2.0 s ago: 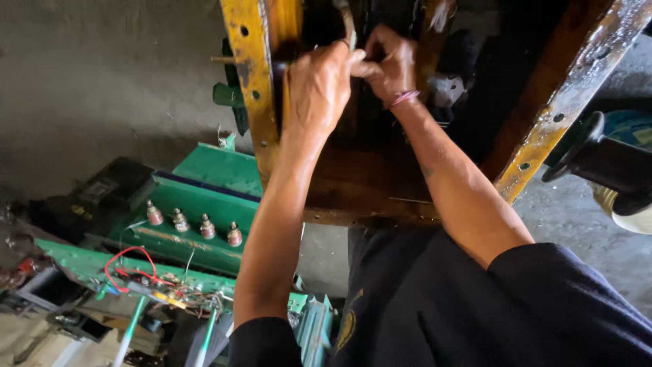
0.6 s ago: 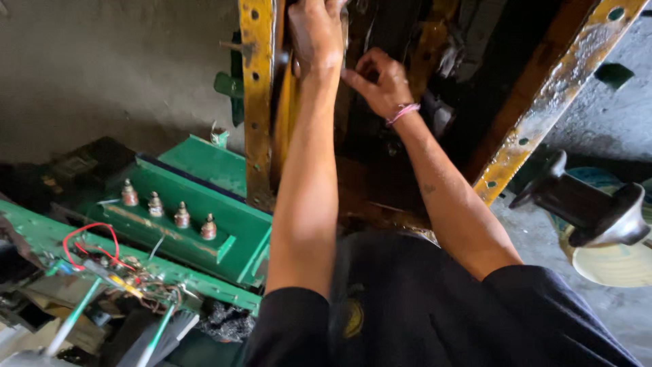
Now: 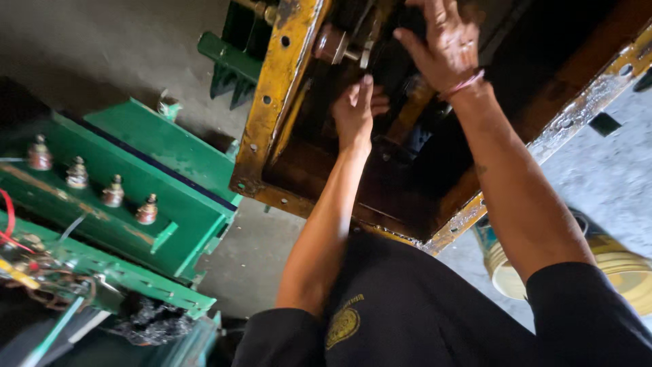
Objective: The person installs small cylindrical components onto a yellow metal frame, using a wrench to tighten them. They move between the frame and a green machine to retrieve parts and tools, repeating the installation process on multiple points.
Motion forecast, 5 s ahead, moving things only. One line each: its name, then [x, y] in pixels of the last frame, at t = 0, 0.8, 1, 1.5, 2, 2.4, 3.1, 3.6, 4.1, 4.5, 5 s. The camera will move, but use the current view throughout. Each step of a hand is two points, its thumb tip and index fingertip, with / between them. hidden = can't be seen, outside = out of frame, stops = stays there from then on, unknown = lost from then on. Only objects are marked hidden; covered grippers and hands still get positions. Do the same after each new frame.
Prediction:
tan wrapped lead with metal lug: [372, 36] [372, 36] [372, 36] [372, 36] [372, 36] [371, 52] [373, 54] [357, 56] [366, 38] stops
gray lead wire with looped end: hidden [357, 9] [364, 5] stops
left hand: [369, 78]/[376, 82] [342, 68]/[332, 57] [342, 63]/[335, 54] [345, 65]/[345, 64] [357, 73]/[367, 75] [374, 71]/[391, 56] [372, 71]/[389, 59] [361, 70]/[381, 62] [363, 73]/[378, 61] [360, 70]/[374, 64] [351, 71]/[363, 62]
right hand: [395, 29]/outside outside outside [389, 1]/outside [382, 39]/outside [391, 52]/[378, 27] [390, 46]/[402, 28] [369, 49]/[377, 28] [387, 43]/outside [360, 65]/outside unknown

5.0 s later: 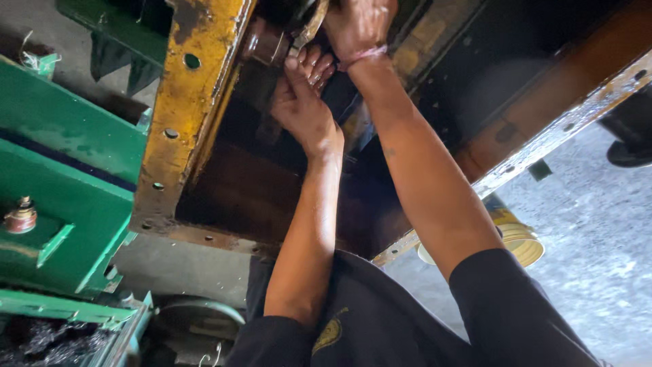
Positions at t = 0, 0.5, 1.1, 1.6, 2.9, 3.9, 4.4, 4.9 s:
tan wrapped lead with metal lug: [312, 25] [300, 34] [294, 41] [312, 31] [318, 31] [307, 35] [302, 46] [296, 57]
left hand: [292, 61]/[307, 48] [302, 62]/[320, 52] [287, 51]/[289, 39] [316, 10]/[305, 3] [323, 22]/[323, 10] outside unknown

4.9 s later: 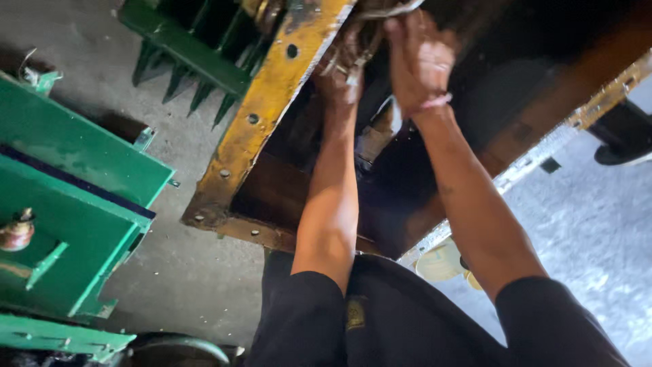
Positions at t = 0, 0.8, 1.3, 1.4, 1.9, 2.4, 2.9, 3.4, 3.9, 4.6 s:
tan wrapped lead with metal lug: [365, 56] [354, 70] [370, 54] [360, 66] [358, 71] [377, 61] stops
gray lead wire with looped end: [385, 12] [379, 10] [375, 8] [383, 4] [345, 22] [359, 8] outside outside hidden hidden
left hand: [356, 23]/[342, 14] [338, 33]/[322, 11] [346, 24]/outside [337, 23]/outside [335, 33]/outside [313, 87]/[307, 55] outside outside outside/[309, 0] outside/[307, 6]
right hand: [398, 22]/[407, 9] [354, 13]/[377, 6] [366, 5]/outside [348, 8]/outside [314, 37]/[345, 25] [395, 43]/[413, 32] [467, 77]/[485, 75] outside outside outside/[322, 14]

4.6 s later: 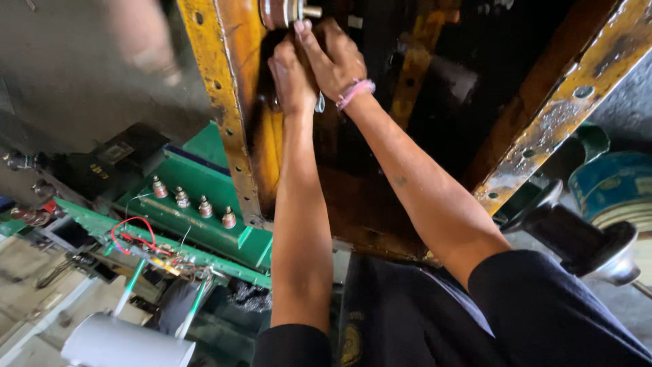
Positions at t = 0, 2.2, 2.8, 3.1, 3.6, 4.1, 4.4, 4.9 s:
right hand: [301, 30]/[318, 38] [473, 78]/[488, 57] [350, 109]/[364, 97] [264, 175]/[268, 173] [225, 231]/[225, 227] [220, 235]/[215, 230] [199, 247]/[194, 244] [203, 250]/[198, 248]

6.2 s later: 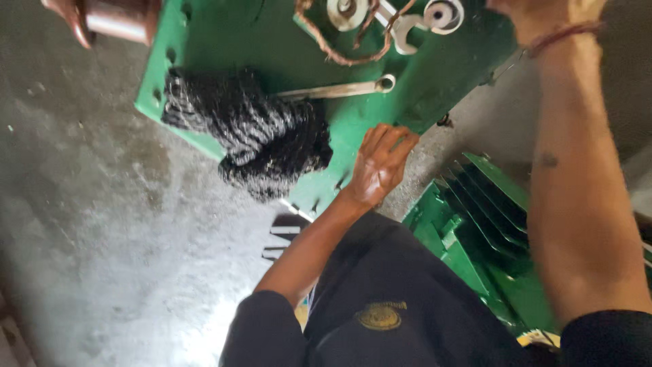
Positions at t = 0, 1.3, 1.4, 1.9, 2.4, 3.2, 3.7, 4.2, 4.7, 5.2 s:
gray lead wire with looped end: hidden hidden hidden hidden hidden hidden hidden outside [579, 338] [582, 339]
small metal washer: hidden hidden hidden hidden hidden hidden [629, 264] [609, 356] outside [625, 358]
left hand: [403, 149]/[415, 134] outside outside outside outside outside [632, 265]/[633, 261] [614, 356]/[616, 357] [615, 366]/outside [629, 356]/[631, 361]
right hand: [497, 10]/[507, 2] [506, 173]/[512, 174] [516, 164]/[523, 165] [528, 164]/[534, 164] [529, 176]/[531, 177] [497, 249]/[507, 250] [502, 344]/[499, 335] [528, 323]/[510, 324] [555, 298]/[544, 306] [555, 297]/[538, 303]

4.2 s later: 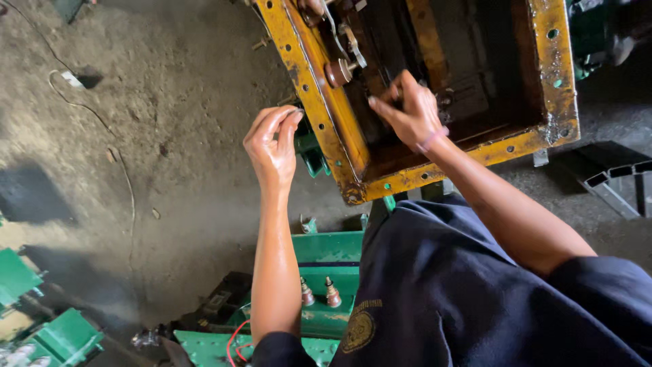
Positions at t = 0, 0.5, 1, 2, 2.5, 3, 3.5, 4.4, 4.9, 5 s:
gray lead wire with looped end: [332, 25] [331, 17] [328, 15] [328, 14] [328, 10] [333, 20] [331, 21] hidden hidden hidden
small metal washer: [300, 111] [302, 55] [285, 57] [298, 39] [318, 3] [322, 13] [325, 20] [321, 20] hidden hidden
left hand: [295, 114]/[293, 110] [299, 58]/[296, 50] [281, 61]/[280, 53] [294, 41]/[294, 30] [308, 6]/outside [336, 7]/[326, 14] [312, 21]/[313, 27] [319, 27]/[321, 13] [327, 17]/[327, 14] [326, 19]/[325, 13]
right hand: [373, 103]/[398, 96] [339, 31]/[356, 25] [337, 32]/[360, 35] [328, 36]/[347, 38] [331, 34]/[350, 37] [329, 36]/[347, 39] [326, 36]/[344, 40] stops

